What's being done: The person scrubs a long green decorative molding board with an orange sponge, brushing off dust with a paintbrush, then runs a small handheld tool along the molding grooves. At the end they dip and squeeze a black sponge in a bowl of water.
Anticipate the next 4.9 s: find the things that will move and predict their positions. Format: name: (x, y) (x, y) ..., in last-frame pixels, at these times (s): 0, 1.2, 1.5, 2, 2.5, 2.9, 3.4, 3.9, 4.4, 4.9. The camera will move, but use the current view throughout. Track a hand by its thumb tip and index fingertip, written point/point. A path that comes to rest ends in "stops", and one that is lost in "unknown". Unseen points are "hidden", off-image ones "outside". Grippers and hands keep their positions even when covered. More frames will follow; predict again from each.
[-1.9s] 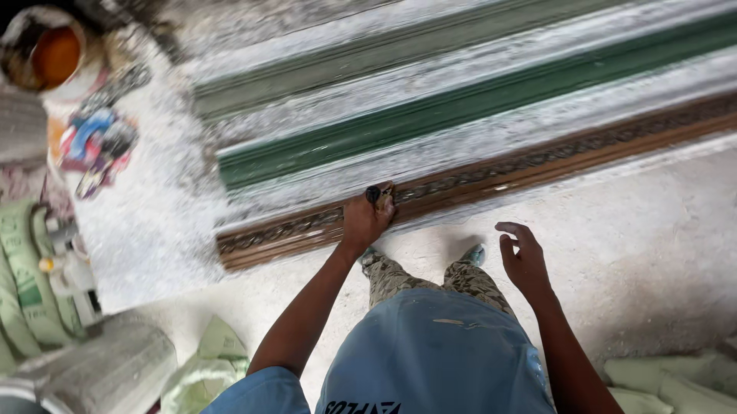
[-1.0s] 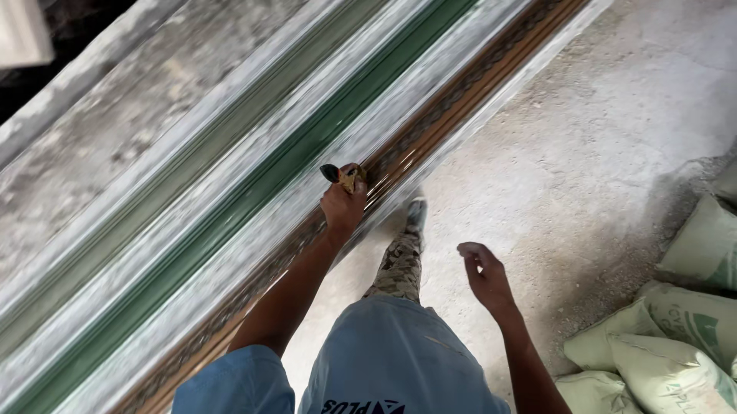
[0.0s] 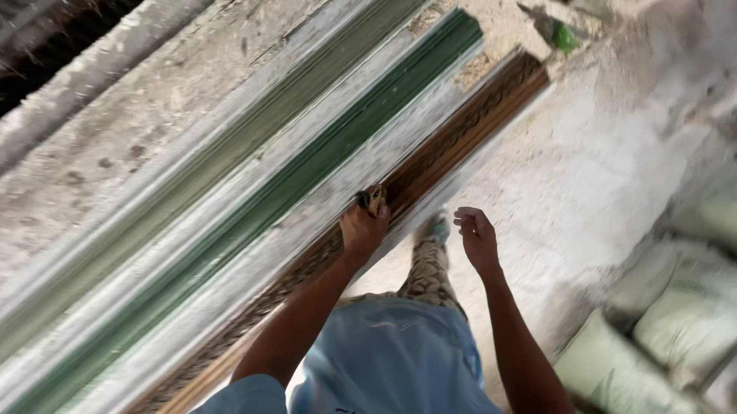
paintbrush with yellow and black handle: (372, 200) (535, 84) (435, 159) (261, 294) (121, 394) outside outside outside outside outside
left hand: (384, 208)/(378, 188) (542, 80)/(535, 58) (447, 159)/(431, 142) (268, 290)/(248, 286) (128, 396)/(113, 392) outside outside outside outside outside
right hand: (464, 217)/(458, 209) (510, 183)/(504, 178) (484, 194)/(476, 191) (351, 272)/(345, 251) (220, 402)/(223, 387) outside outside outside outside outside

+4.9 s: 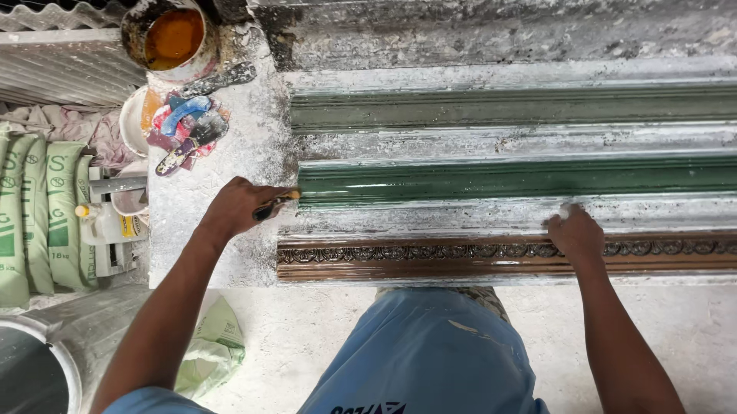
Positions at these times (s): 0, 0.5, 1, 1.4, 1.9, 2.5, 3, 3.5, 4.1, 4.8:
paintbrush with yellow and black handle: (274, 204) (444, 199) (583, 191) (674, 180) outside outside outside outside outside outside
left hand: (281, 206)/(295, 188) (435, 210)/(446, 194) (565, 204)/(579, 188) (657, 195)/(662, 179) outside outside outside outside outside outside
right hand: (554, 216)/(566, 208) (544, 221)/(565, 208) (574, 243)/(580, 231) (675, 278)/(674, 268) outside outside outside outside outside outside

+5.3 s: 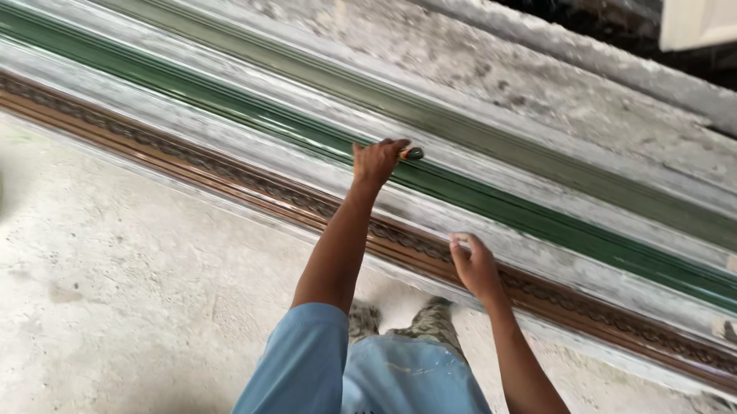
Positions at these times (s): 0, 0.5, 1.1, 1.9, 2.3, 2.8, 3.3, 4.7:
paintbrush with yellow and black handle: (407, 154) (284, 107) (125, 58) outside (95, 45) (230, 82) (361, 132) (692, 275)
left hand: (399, 149)/(410, 141) (281, 109)/(287, 95) (123, 66)/(131, 47) outside (97, 53)/(100, 49) (233, 95)/(243, 84) (367, 145)/(372, 138) (698, 284)/(692, 271)
right hand: (452, 245)/(451, 240) (335, 194)/(335, 192) (201, 139)/(212, 137) (215, 141)/(262, 156) (213, 145)/(259, 159) (280, 198)/(294, 194) (404, 274)/(414, 271) (651, 327)/(651, 325)

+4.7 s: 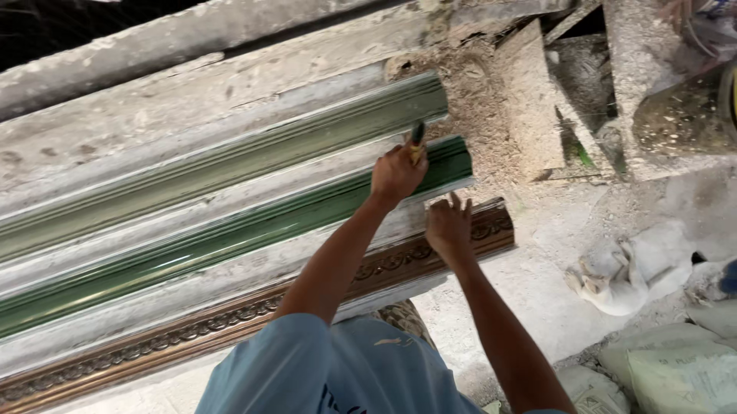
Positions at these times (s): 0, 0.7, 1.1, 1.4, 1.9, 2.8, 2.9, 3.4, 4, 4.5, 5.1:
paintbrush with yellow and black handle: (416, 147) (373, 182) (182, 238) (58, 274) outside outside outside outside outside outside outside
left hand: (422, 155)/(416, 141) (385, 187)/(373, 165) (191, 235)/(177, 229) (64, 273)/(59, 275) outside outside outside outside outside outside outside
right hand: (428, 212)/(434, 205) (426, 225)/(425, 215) (276, 247)/(277, 238) (121, 324)/(121, 316) outside/(2, 339) outside outside outside outside outside outside

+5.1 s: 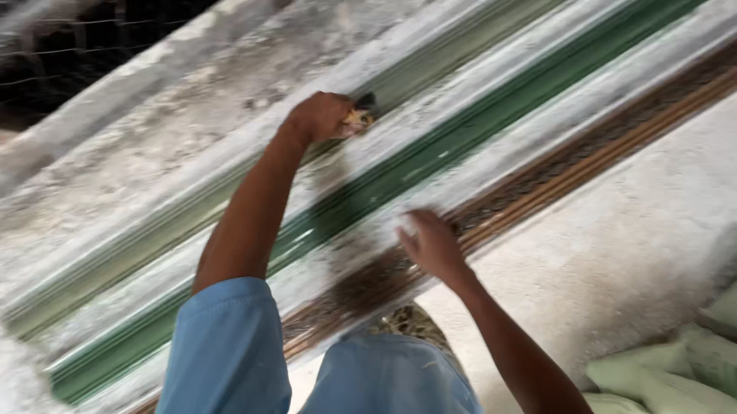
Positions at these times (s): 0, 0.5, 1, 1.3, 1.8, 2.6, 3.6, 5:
paintbrush with yellow and black handle: (359, 115) (478, 34) outside outside outside outside outside (175, 206)
left hand: (359, 135)/(351, 116) (480, 57)/(481, 41) outside outside outside outside outside (170, 205)/(160, 185)
right hand: (399, 228)/(402, 215) (576, 140)/(573, 130) outside outside outside outside outside (318, 185)/(335, 167)

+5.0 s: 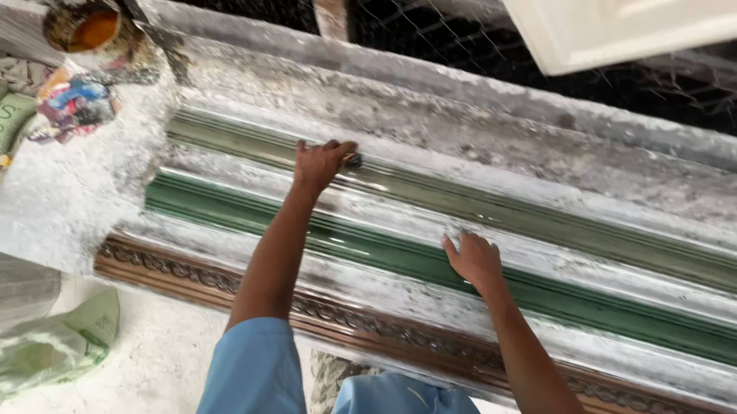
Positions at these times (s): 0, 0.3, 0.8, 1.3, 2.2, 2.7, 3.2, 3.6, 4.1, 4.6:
paintbrush with yellow and black handle: (349, 160) (260, 138) (188, 115) (311, 141) (609, 208) (734, 256) outside outside outside outside
left hand: (347, 157)/(356, 140) (258, 137)/(266, 121) (192, 128)/(187, 118) (319, 150)/(321, 144) (625, 223)/(620, 210) outside outside outside outside outside
right hand: (443, 240)/(460, 239) (409, 224)/(433, 240) (422, 217)/(447, 228) (440, 260)/(451, 253) outside outside outside outside outside outside

